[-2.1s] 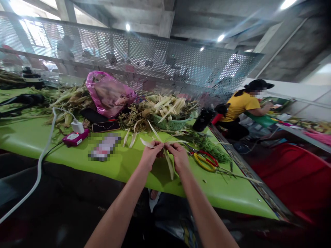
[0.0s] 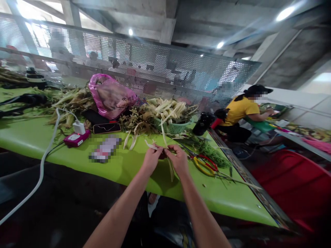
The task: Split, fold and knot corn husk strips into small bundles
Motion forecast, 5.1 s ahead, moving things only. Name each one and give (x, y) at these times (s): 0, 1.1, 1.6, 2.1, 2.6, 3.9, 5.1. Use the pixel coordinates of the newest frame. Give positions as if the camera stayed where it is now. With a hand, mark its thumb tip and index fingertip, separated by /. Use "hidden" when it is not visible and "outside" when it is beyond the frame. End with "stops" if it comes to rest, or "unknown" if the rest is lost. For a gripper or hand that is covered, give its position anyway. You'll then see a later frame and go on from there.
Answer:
bundle of pale corn husk strips: (166, 149) (165, 150) (165, 152) (166, 149) (161, 145) (157, 145) (164, 149)
right hand: (165, 149)/(167, 149) (169, 149)/(167, 149) (172, 146)/(173, 145) (170, 146)/(168, 145) (169, 147)/(167, 144) (163, 150)/(163, 151) (167, 150)/(168, 147)

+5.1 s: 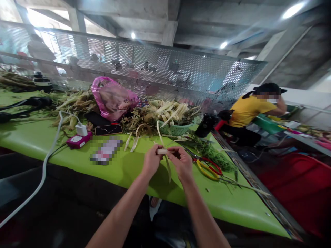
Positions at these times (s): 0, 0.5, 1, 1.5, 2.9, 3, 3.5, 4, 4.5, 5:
left hand: (164, 155)/(164, 150) (171, 155)/(168, 149) (165, 149)/(163, 148) (165, 149)/(162, 147) (165, 152)/(163, 152) (166, 154)/(163, 153) (172, 159)/(170, 159) (170, 160)/(169, 161) (166, 156)/(163, 154) (165, 157)/(164, 155)
right hand: (168, 152)/(169, 150) (173, 152)/(174, 151) (171, 153)/(172, 153) (167, 157)/(165, 155) (172, 153)/(171, 152) (170, 154)/(170, 153) (172, 153)/(176, 153) (178, 151)/(178, 150) (171, 154)/(171, 155) (173, 154)/(172, 156)

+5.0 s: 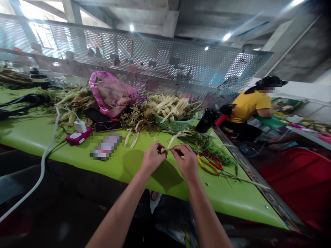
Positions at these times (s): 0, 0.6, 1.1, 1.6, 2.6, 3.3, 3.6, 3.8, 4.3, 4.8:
bundle of pale corn husk strips: (166, 149) (165, 150) (165, 149) (168, 147) (173, 148) (170, 149) (168, 148) (168, 148) (169, 150) (172, 152)
left hand: (165, 153)/(164, 150) (165, 155)/(165, 153) (168, 152)/(165, 152) (171, 150)/(167, 150) (165, 152)/(169, 149) (167, 154)/(174, 152) (167, 153)/(173, 149) (167, 151)/(171, 150) (166, 152)/(169, 153) (172, 157)/(174, 160)
right hand: (173, 149)/(172, 152) (169, 153)/(164, 151) (170, 152)/(169, 144) (167, 154)/(170, 138) (170, 152)/(175, 142) (170, 151)/(171, 145) (167, 157)/(170, 143) (174, 150)/(173, 143) (180, 146)/(179, 147) (174, 148)/(174, 150)

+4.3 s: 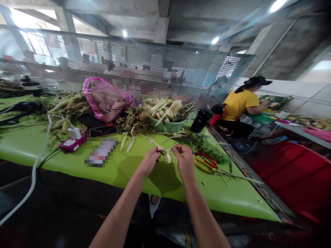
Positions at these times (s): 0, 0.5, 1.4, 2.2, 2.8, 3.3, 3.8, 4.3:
left hand: (161, 154)/(164, 154) (167, 158)/(169, 161) (163, 151)/(161, 152) (161, 150)/(159, 153) (168, 154)/(170, 156) (172, 161)/(172, 163) (165, 149)/(169, 151) (168, 153)/(168, 159)
right hand: (174, 147)/(174, 148) (169, 150)/(168, 151) (166, 151)/(166, 155) (168, 152)/(165, 148) (173, 147)/(174, 151) (166, 147)/(166, 149) (173, 142)/(175, 138) (169, 146)/(170, 148)

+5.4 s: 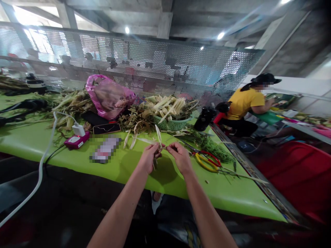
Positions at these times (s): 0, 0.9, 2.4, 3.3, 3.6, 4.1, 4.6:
bundle of pale corn husk strips: (160, 145) (168, 146) (160, 142) (159, 144) (156, 142) (162, 145) (164, 148)
left hand: (160, 142)/(163, 146) (176, 157)/(177, 155) (162, 143)/(159, 140) (164, 145)/(162, 141) (159, 142)/(157, 140) (162, 144)/(162, 143) (165, 145)/(161, 149)
right hand: (167, 147)/(169, 150) (170, 145)/(170, 145) (162, 149)/(164, 149) (163, 148)/(163, 149) (163, 150)/(163, 151) (168, 145)/(164, 144) (171, 144)/(170, 144)

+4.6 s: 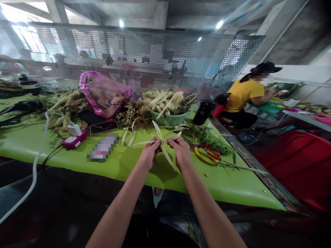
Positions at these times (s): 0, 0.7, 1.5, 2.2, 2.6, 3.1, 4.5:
left hand: (162, 140)/(159, 145) (162, 141)/(161, 141) (162, 141)/(165, 141) (158, 139)/(158, 138) (167, 146)/(162, 146) (167, 146)/(166, 147) (156, 138)/(158, 140)
right hand: (169, 139)/(168, 140) (163, 144)/(163, 142) (163, 145)/(162, 142) (161, 144)/(163, 147) (167, 141)/(166, 141) (169, 139)/(180, 125) (161, 144)/(162, 148)

